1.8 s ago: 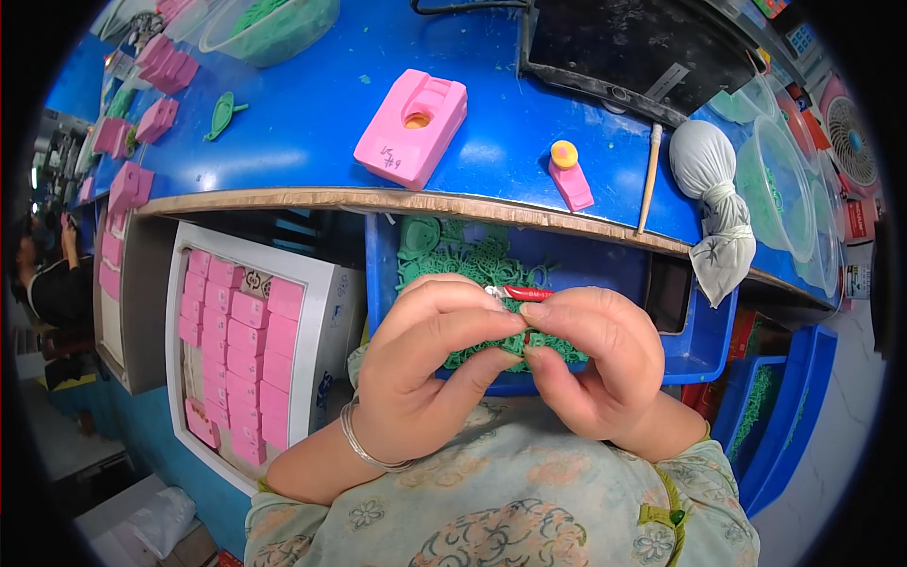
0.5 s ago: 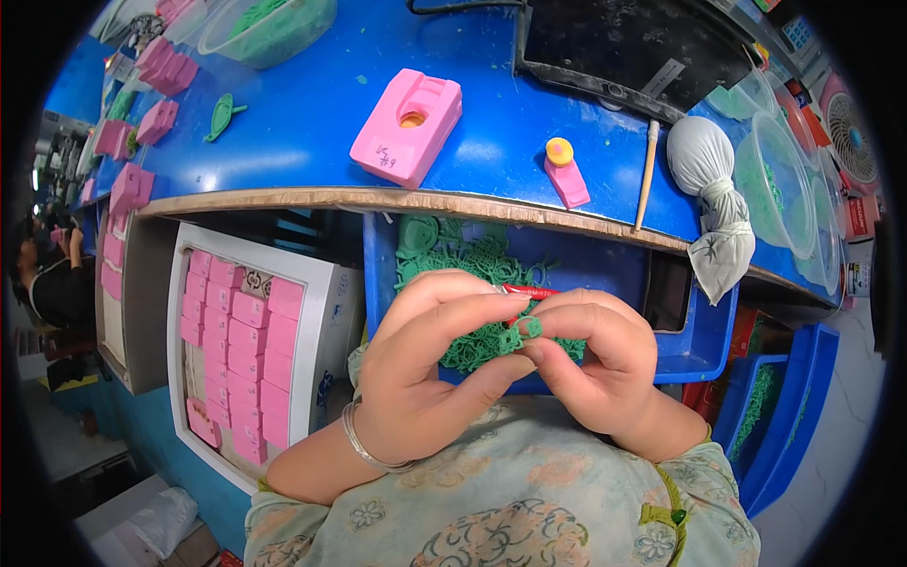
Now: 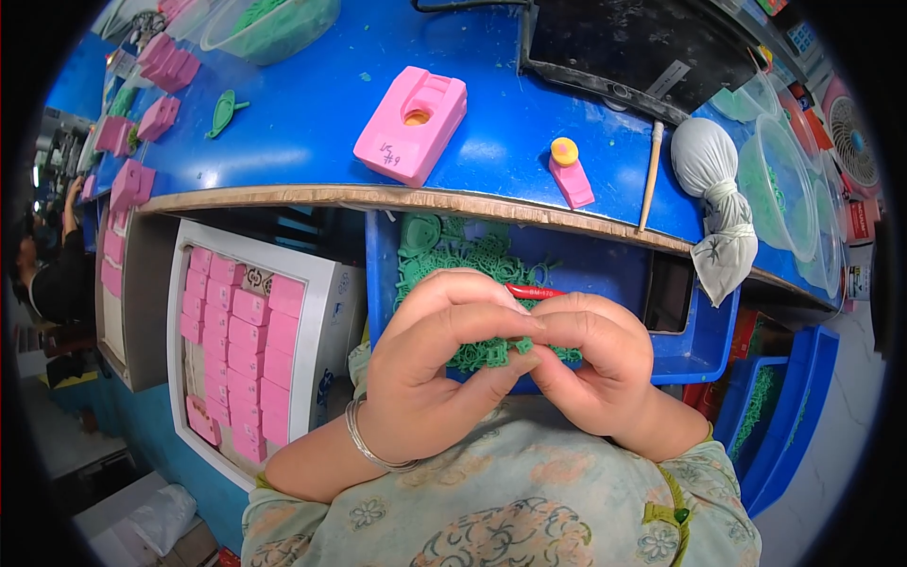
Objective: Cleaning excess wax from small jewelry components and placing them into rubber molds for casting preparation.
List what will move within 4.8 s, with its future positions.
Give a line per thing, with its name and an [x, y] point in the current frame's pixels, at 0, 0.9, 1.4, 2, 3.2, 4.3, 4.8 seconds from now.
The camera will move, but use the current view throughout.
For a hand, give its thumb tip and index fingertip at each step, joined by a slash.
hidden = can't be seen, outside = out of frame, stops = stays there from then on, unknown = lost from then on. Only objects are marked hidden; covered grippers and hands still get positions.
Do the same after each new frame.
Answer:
right hand: [522, 354]/[525, 332] [515, 357]/[523, 339] [504, 367]/[519, 359] [504, 373]/[518, 365] [516, 362]/[522, 349] [520, 344]/[526, 328] [528, 335]/[530, 319]

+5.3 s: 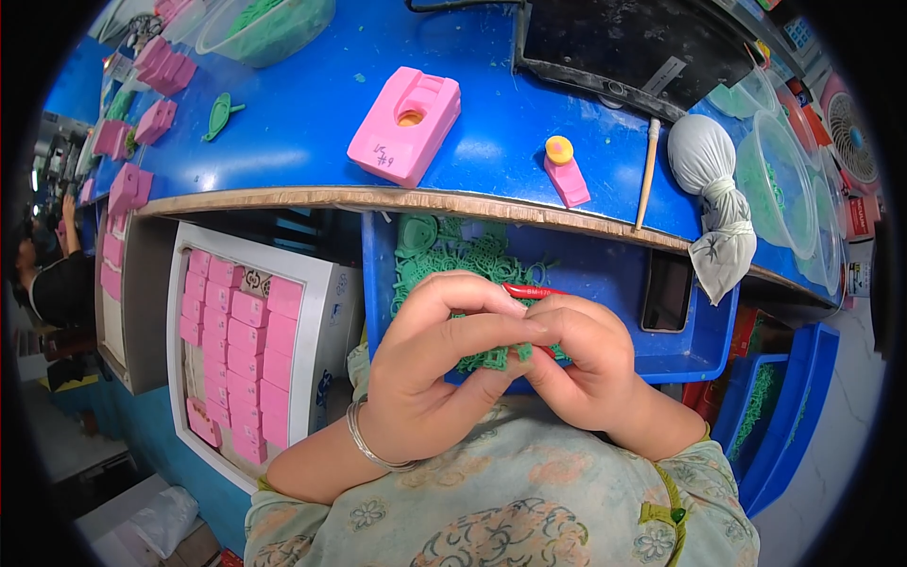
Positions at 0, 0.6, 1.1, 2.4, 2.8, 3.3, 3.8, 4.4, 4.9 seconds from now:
green wax ring: [513, 353] [505, 350] [502, 345] [517, 345] [520, 345] [525, 349] [525, 344] [528, 339] [528, 336]
left hand: [520, 369]/[526, 335] [519, 366]/[514, 326] [513, 358]/[513, 322] [512, 358]/[519, 313] [515, 359]/[522, 311] [523, 375]/[527, 318] [521, 370]/[528, 309] [519, 366]/[526, 311] [526, 376]/[523, 315]
right hand: [509, 356]/[515, 339] [500, 366]/[517, 355] [506, 356]/[517, 346] [514, 366]/[537, 359] [518, 367]/[538, 359] [517, 370]/[537, 360] [519, 370]/[538, 360] [522, 363]/[524, 380] [511, 370]/[506, 383]

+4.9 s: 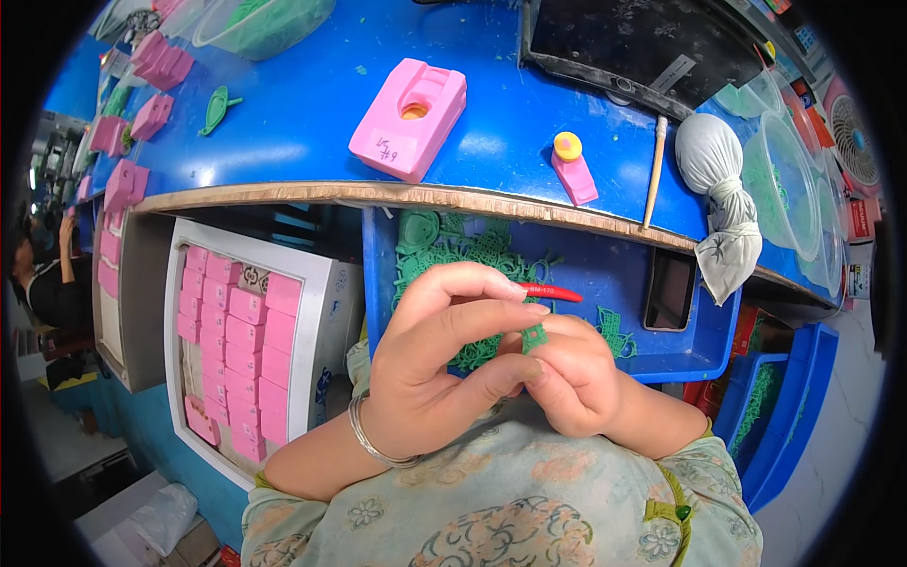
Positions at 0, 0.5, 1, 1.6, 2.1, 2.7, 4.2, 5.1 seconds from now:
green wax ring: [534, 336] [535, 335] [530, 340] [532, 348] [518, 357] [520, 345] [548, 368] [559, 378]
left hand: [532, 377]/[531, 315] [535, 378]/[515, 291] [523, 376]/[522, 326] [526, 373]/[523, 340] [531, 387]/[522, 355] [518, 378]/[519, 354] [554, 388]/[558, 365] [556, 390]/[569, 370]
right hand: [517, 370]/[511, 383] [514, 365]/[508, 364] [516, 337]/[510, 316] [510, 347]/[497, 331] [510, 344]/[501, 333] [510, 341]/[506, 315] [531, 370]/[555, 344] [527, 373]/[552, 335]

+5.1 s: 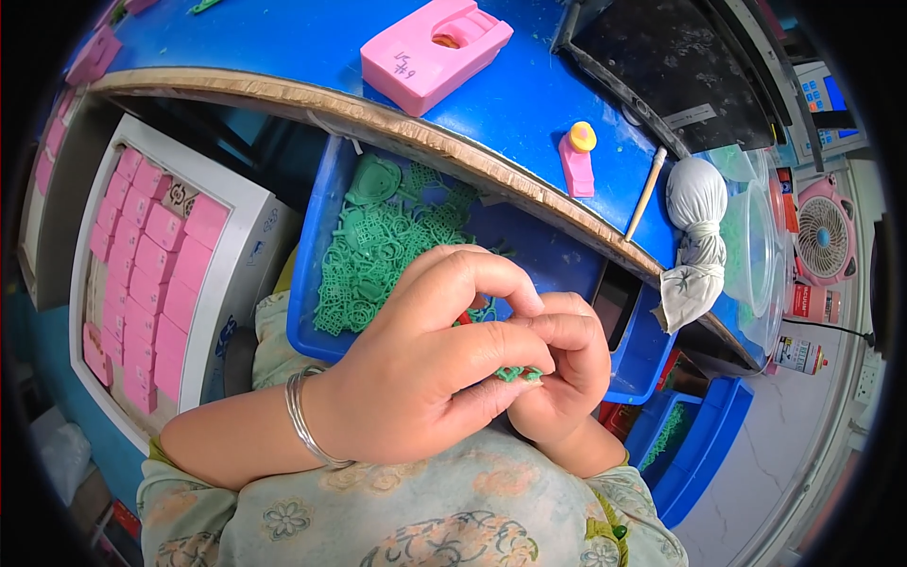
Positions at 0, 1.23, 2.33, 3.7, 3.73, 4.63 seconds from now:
left hand: [510, 386]/[534, 365] [508, 365]/[536, 329] [497, 359]/[538, 327] [497, 354]/[541, 343] [498, 355]/[540, 343] [478, 345]/[530, 319]
right hand: [479, 362]/[515, 325] [500, 370]/[514, 354] [499, 378]/[520, 364] [534, 364]/[506, 372] [532, 363]/[504, 370] [540, 364]/[525, 365]

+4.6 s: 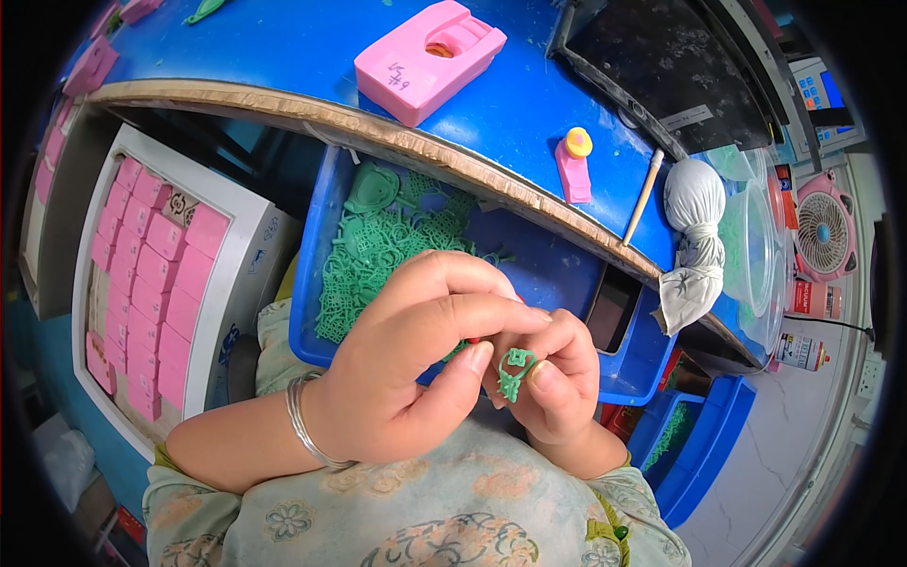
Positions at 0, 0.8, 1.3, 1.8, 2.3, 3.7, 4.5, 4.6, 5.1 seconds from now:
green wax ring: [514, 373] [524, 375] [523, 374] [527, 361] [530, 357] [532, 350] [527, 354] stops
left hand: [477, 353]/[528, 327] [500, 376]/[532, 347] [499, 374]/[532, 351] [494, 371]/[524, 343] [504, 392]/[518, 362] [494, 381]/[518, 364] [493, 381]/[520, 360] [492, 382]/[520, 362] [491, 384]/[512, 366]
right hand: [539, 370]/[525, 371] [537, 360]/[521, 346] [540, 357]/[523, 343] [537, 349]/[527, 328] [526, 347]/[528, 318] [557, 333]/[556, 307] [557, 328]/[547, 318] [555, 329]/[547, 320] [548, 330]/[545, 320]

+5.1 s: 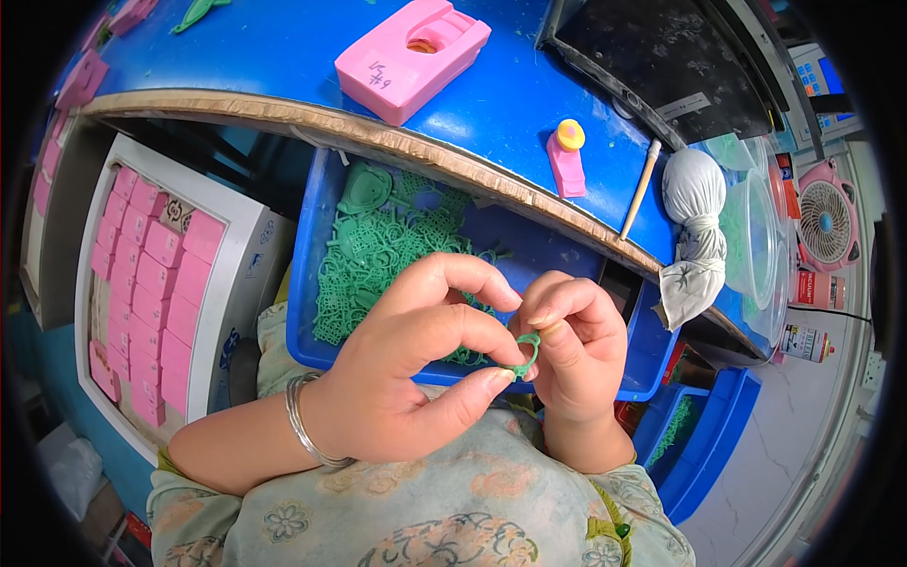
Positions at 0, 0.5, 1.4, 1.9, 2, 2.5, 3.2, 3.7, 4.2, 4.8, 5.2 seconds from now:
green wax ring: [522, 354] [519, 353] [500, 319] [499, 300] [498, 293] [844, 246] hidden hidden hidden hidden hidden
pink rubber mold with yellow cavity: [411, 58] [411, 58] [411, 58] [411, 58] [411, 58] [411, 58] [413, 63] [400, 209] [418, 295] [409, 323] [405, 329]
white cloth powder pouch: [696, 221] [696, 221] [696, 221] [696, 221] [696, 221] [696, 221] [696, 221] [696, 221] [677, 208] [474, 287] [488, 275]
left hand: [486, 385]/[507, 366] [489, 382]/[501, 360] [436, 313]/[480, 290] [418, 298]/[469, 277] [417, 292]/[467, 273] [426, 294]/[437, 280] [412, 123]/[395, 36] [329, 93]/[413, 105] [347, 135]/[449, 219] [378, 170]/[481, 213] [373, 165]/[494, 234]
right hand: [544, 329]/[540, 318] [535, 330]/[530, 316] [504, 337]/[514, 326] [534, 320]/[521, 332] [534, 316]/[523, 327] [838, 276]/[841, 268] [481, 348]/[508, 329] [405, 437]/[391, 402] [643, 251]/[703, 204] [510, 354]/[560, 267] [521, 325]/[573, 249]

